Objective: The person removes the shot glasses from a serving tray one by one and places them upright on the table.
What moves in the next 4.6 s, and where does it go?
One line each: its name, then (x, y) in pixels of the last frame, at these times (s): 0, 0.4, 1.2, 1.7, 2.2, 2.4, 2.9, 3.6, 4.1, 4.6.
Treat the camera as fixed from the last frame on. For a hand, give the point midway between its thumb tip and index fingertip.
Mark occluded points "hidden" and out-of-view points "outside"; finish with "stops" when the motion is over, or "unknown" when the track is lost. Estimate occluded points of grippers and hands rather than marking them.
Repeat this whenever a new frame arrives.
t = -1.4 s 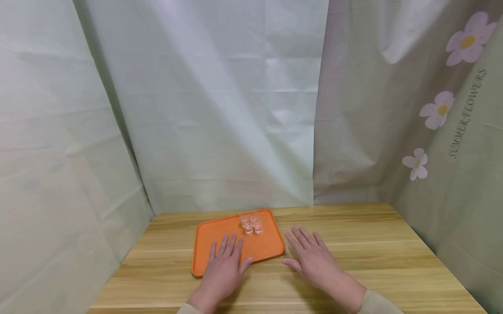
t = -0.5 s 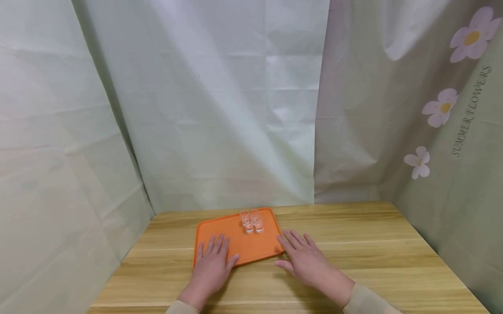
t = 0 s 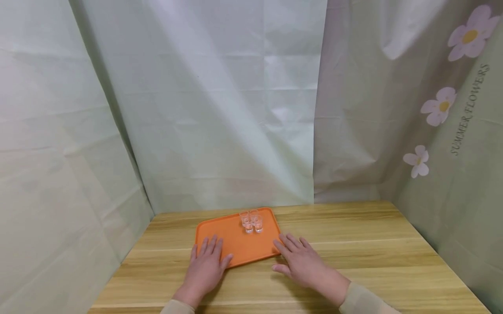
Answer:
orange serving tray: (238, 239) (238, 239) (238, 239) (239, 240) (239, 240) (239, 240) (244, 241) (252, 242) (259, 242) (264, 242)
clear shot glass: (259, 227) (259, 227) (259, 227) (259, 227) (259, 227) (260, 228) (264, 230) (273, 232) (280, 234) (285, 233)
clear shot glass: (255, 217) (255, 217) (255, 217) (255, 217) (255, 217) (256, 219) (261, 221) (270, 223) (277, 224) (283, 223)
clear shot glass: (248, 228) (248, 228) (248, 228) (248, 228) (248, 228) (250, 229) (254, 230) (263, 232) (270, 233) (274, 232)
clear shot glass: (244, 218) (244, 218) (244, 218) (244, 218) (244, 218) (246, 220) (250, 221) (259, 223) (267, 223) (272, 222)

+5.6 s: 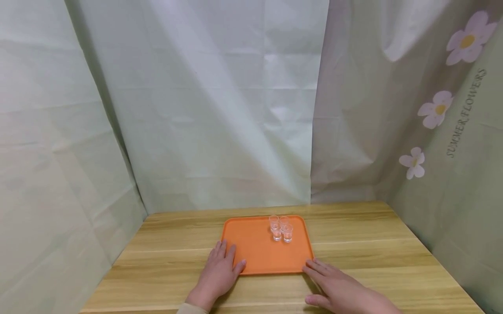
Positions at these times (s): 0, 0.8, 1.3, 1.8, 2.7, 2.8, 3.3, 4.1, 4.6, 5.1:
clear shot glass: (288, 235) (288, 235) (288, 235) (287, 235) (287, 234) (288, 234) (299, 231) (315, 223) stops
left hand: (231, 255) (221, 249) (212, 249) stops
right hand: (296, 286) (287, 241) (284, 231) (282, 231) (278, 234) (279, 234) (290, 228) (306, 220) stops

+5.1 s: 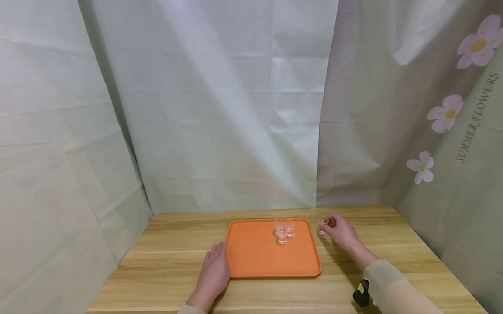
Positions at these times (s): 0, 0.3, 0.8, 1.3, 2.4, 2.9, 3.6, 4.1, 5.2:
clear shot glass: (290, 229) (290, 229) (290, 229) (290, 229) (290, 227) (290, 228) (295, 229) (306, 232) (334, 230)
right hand: (314, 225) (314, 220) (305, 216) (289, 223) (281, 226) (281, 228) (285, 227) (296, 231) (325, 228)

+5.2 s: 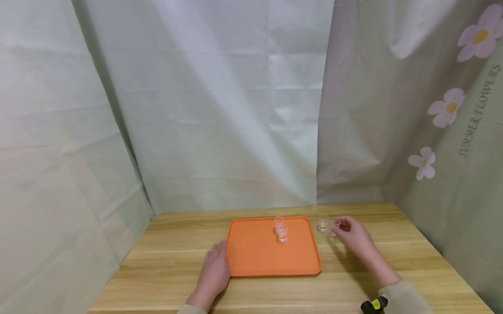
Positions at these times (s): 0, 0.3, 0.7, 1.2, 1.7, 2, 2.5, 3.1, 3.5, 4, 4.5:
right hand: (326, 226) (329, 224) (330, 223) (329, 223) (330, 220) (328, 216) (311, 215) (281, 227) (275, 231) stops

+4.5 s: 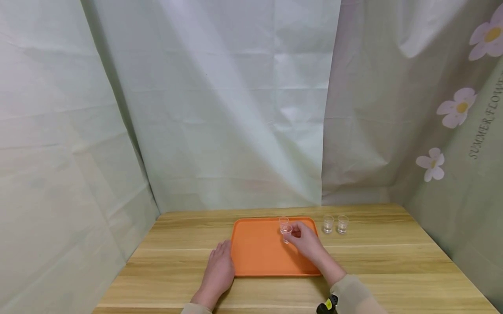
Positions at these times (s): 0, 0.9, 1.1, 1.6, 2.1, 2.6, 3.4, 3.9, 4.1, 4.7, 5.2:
clear shot glass: (287, 235) (306, 238) (313, 238) (327, 237) stops
right hand: (277, 234) (297, 235) (303, 235) (316, 235) (321, 235) (323, 237) (323, 237) (319, 224) (311, 223) (283, 223) (276, 221)

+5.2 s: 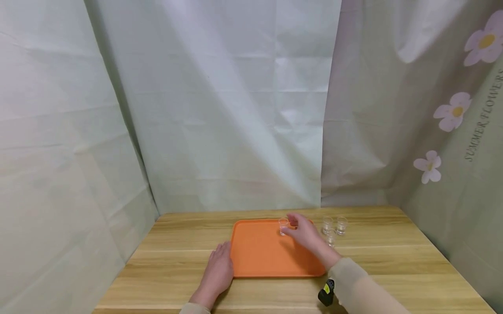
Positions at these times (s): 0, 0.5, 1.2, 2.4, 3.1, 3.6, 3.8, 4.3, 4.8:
clear shot glass: (283, 227) (284, 228) (284, 227) (300, 243) (332, 249) (349, 243) (351, 242) (349, 239) (348, 238)
right hand: (276, 222) (275, 225) (274, 229) (290, 242) (322, 249) (339, 242) stops

